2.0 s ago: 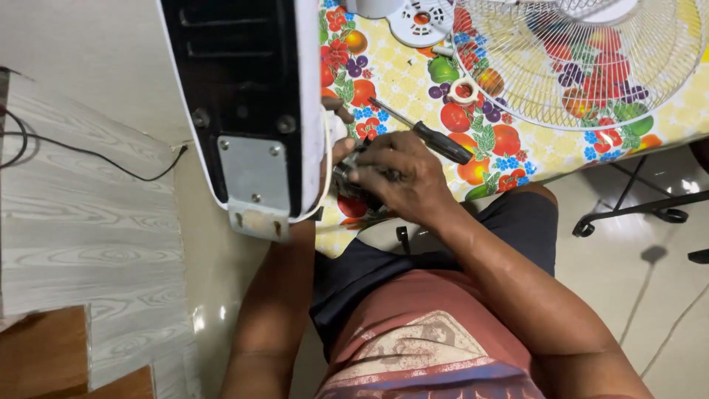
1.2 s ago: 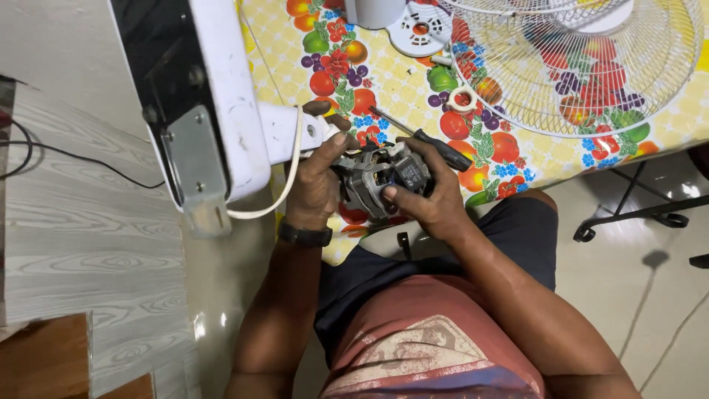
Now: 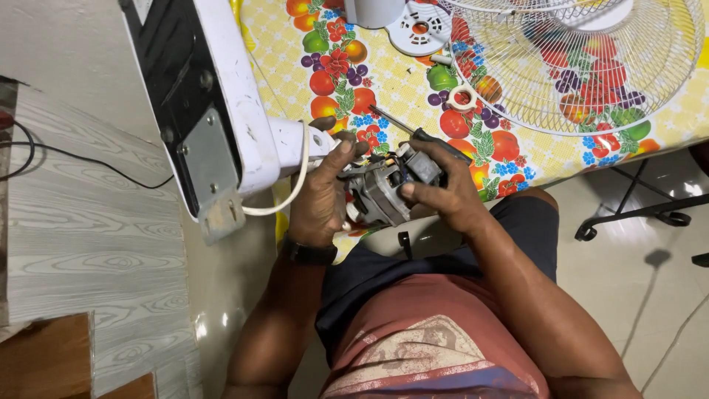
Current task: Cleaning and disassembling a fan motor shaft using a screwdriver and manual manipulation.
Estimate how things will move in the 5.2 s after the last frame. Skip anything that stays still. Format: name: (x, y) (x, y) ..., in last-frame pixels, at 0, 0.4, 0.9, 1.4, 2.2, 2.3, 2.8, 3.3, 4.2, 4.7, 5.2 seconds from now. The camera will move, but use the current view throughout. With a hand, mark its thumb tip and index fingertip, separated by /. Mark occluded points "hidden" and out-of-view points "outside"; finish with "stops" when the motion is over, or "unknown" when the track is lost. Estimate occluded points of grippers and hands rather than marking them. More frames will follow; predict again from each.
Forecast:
gray metal fan motor: (390, 186) (392, 192) (389, 192) (393, 203) (395, 213) (393, 214) (396, 213) (395, 213) (398, 205) (396, 187) (383, 161)
white fan base with black underside: (199, 94) (224, 93) (209, 123) (157, 202) (155, 242) (157, 222) (169, 207) (173, 194) (170, 170) (222, 90) (213, 124)
left hand: (350, 137)/(346, 125) (361, 151)/(354, 133) (363, 166)/(337, 147) (366, 203)/(325, 158) (366, 210)/(330, 168) (364, 207)/(330, 167) (368, 204)/(335, 162) (377, 203)/(347, 177) (365, 195)/(334, 150) (355, 142)/(346, 135) (336, 130)/(332, 137)
right hand: (401, 196)/(406, 147) (404, 180)/(401, 152) (393, 214)/(395, 160) (390, 232)/(407, 167) (394, 244)/(408, 191) (393, 242)/(405, 191) (394, 242)/(397, 207) (387, 241)/(397, 205) (396, 232)/(406, 181) (414, 176)/(399, 140) (402, 123)/(392, 117)

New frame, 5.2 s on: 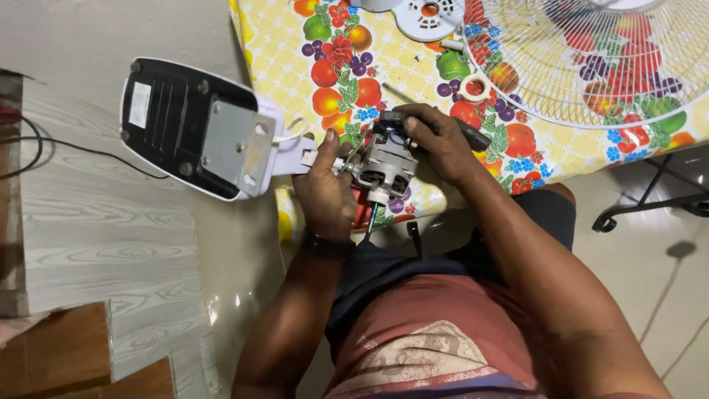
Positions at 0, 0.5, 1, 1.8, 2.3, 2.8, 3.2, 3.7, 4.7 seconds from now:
gray metal fan motor: (388, 158) (383, 162) (380, 174) (385, 180) (376, 180) (368, 182) (368, 182) (374, 185) (373, 185)
white fan base with black underside: (202, 131) (210, 147) (219, 160) (316, 41) (320, 40) (282, 73) stops
black-handled screwdriver: (441, 117) (441, 117) (441, 117) (441, 117) (441, 117) (441, 117) (441, 117) (441, 117) (426, 113)
left hand: (336, 129)/(333, 134) (324, 143)/(314, 137) (316, 164)/(311, 150) (376, 119)/(388, 99) (372, 105)/(369, 107) (347, 193)/(320, 163) (384, 215)/(337, 164) (388, 219)/(349, 165) (387, 216)/(349, 168)
right hand: (407, 119)/(397, 111) (437, 126)/(422, 113) (429, 154)/(425, 132) (404, 197)/(424, 149) (391, 191)/(414, 146) (384, 191)/(408, 146) (387, 194)/(409, 149) (403, 200)/(428, 158) (456, 139)/(460, 112)

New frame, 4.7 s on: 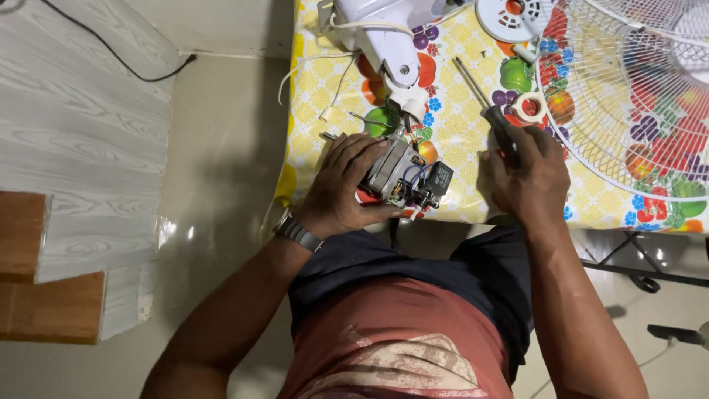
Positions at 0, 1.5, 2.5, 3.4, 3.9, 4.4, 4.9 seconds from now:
black-handled screwdriver: (495, 117) (462, 244) (462, 244) (461, 243) (465, 237) stops
right hand: (494, 153)/(510, 127) (487, 267)/(486, 248) (487, 265)/(485, 248) (489, 266)/(486, 249) (486, 265)/(487, 238) (478, 258)/(471, 231) (479, 259)/(471, 227)

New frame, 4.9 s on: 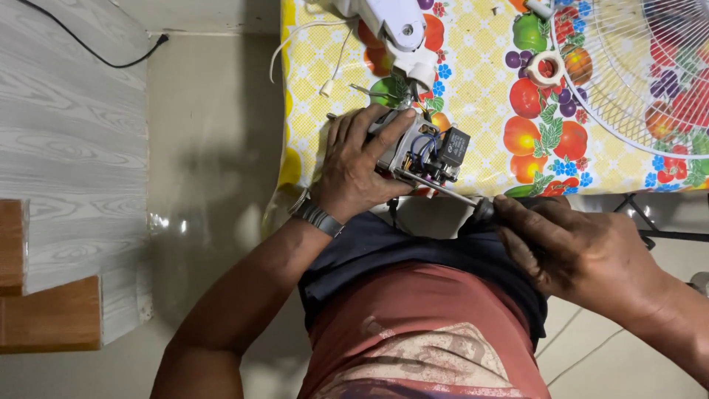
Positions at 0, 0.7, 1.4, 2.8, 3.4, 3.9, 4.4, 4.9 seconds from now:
gray metal fan motor: (412, 145) (417, 144) (421, 144) (424, 148) (425, 148) (427, 149) (424, 150) (421, 146)
black-handled screwdriver: (490, 211) (494, 209) (505, 202) (499, 214) (505, 210) (506, 214) (503, 205) (540, 165)
left hand: (420, 182)/(410, 114) (423, 180)/(413, 113) (428, 183)/(424, 109) (427, 184)/(440, 109) (430, 186)/(441, 110) (430, 191)/(440, 111) (428, 187)/(434, 104) (432, 178)/(419, 99)
right hand: (509, 234)/(501, 201) (497, 224)/(484, 216) (511, 214)/(504, 202) (506, 212)/(526, 258) (496, 210)/(500, 235) (501, 227)/(504, 220) (504, 230)/(510, 184) (566, 191)/(554, 153)

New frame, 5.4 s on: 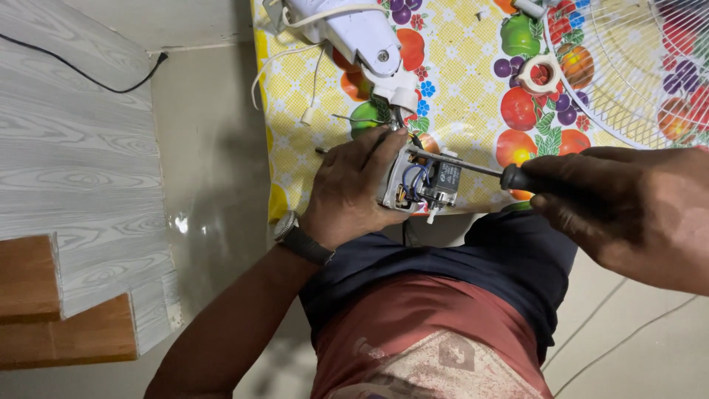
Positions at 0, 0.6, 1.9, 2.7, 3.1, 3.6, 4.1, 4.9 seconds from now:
black-handled screwdriver: (518, 178) (517, 179) (524, 183) (518, 180) (516, 173) (520, 164) (520, 146) (570, 207)
left hand: (421, 201)/(401, 134) (415, 207)/(402, 135) (419, 209)/(408, 133) (415, 211)/(403, 136) (414, 216)/(404, 137) (412, 212)/(409, 136) (414, 207)/(405, 135) (412, 213)/(400, 134)
right hand: (547, 202)/(521, 168) (541, 202)/(523, 172) (554, 193)/(536, 188) (540, 188)/(522, 168) (524, 184)/(521, 163) (564, 187)/(512, 145) (546, 164)/(511, 132) (603, 241)/(586, 203)

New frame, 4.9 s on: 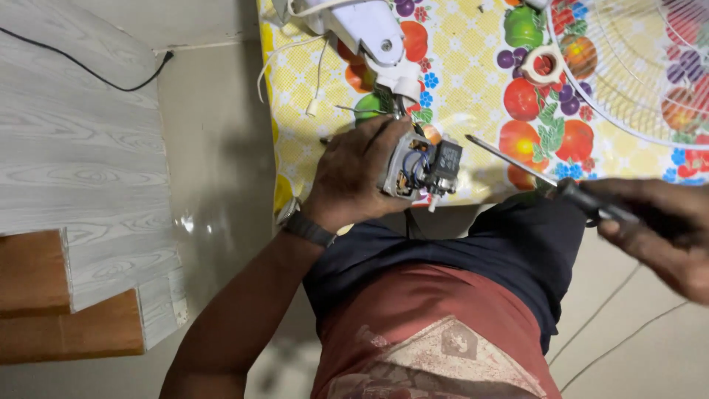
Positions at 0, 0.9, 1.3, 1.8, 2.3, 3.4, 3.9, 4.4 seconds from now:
gray metal fan motor: (408, 165) (412, 158) (410, 159) (421, 161) (423, 163) (403, 161) (392, 166) (426, 157)
white fan base with black underside: (352, 13) (352, 13) (352, 13) (352, 13) (352, 13) outside outside outside
black-handled screwdriver: (574, 193) (493, 257) (507, 262) (646, 138) (591, 81) (583, 88) stops
left hand: (416, 202)/(404, 122) (414, 193)/(410, 118) (426, 199)/(409, 120) (429, 191)/(426, 124) (436, 193)/(424, 125) (378, 13)/(374, 30) outside (381, 26)/outside
right hand: (607, 227)/(590, 190) (516, 268)/(507, 238) (537, 278)/(528, 247) (622, 156)/(636, 135) (561, 108)/(575, 80) (403, 187)/(383, 129) (378, 198)/(390, 140) (409, 192)/(438, 124)

